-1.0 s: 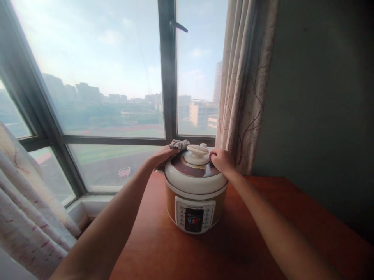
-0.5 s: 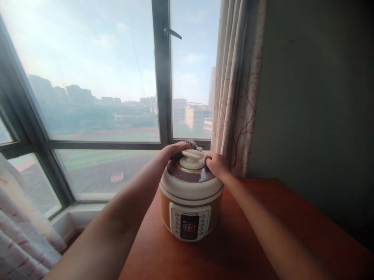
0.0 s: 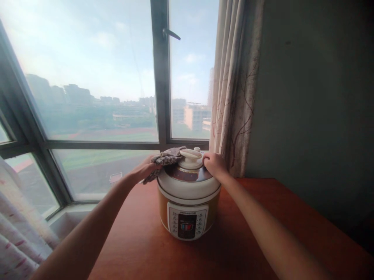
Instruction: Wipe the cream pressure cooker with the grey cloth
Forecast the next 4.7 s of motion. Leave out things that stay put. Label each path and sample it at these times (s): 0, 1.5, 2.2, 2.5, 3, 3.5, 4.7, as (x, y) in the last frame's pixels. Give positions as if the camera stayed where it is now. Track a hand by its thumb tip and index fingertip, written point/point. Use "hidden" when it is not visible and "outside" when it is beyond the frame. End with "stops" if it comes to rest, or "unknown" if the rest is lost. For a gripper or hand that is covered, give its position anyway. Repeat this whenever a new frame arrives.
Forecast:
grey patterned cloth: (165, 159) (174, 148) (193, 153) (178, 149) (158, 162) (166, 173) (165, 155)
left hand: (165, 166)/(173, 160) (178, 149)/(178, 152) (201, 150)/(198, 153) (182, 147)/(185, 147) (158, 165)/(162, 162) (174, 176)/(179, 163) (171, 156)/(172, 157)

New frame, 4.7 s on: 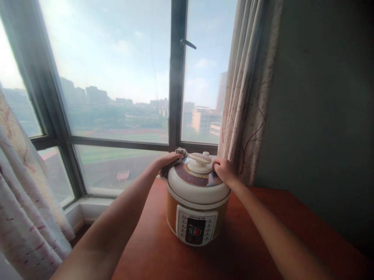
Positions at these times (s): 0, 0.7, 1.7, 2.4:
grey patterned cloth: (176, 157) (161, 188) (162, 175) (179, 200)
left hand: (181, 158)/(182, 160) (160, 201)/(165, 182) (162, 168)/(167, 168) (197, 227)/(197, 196)

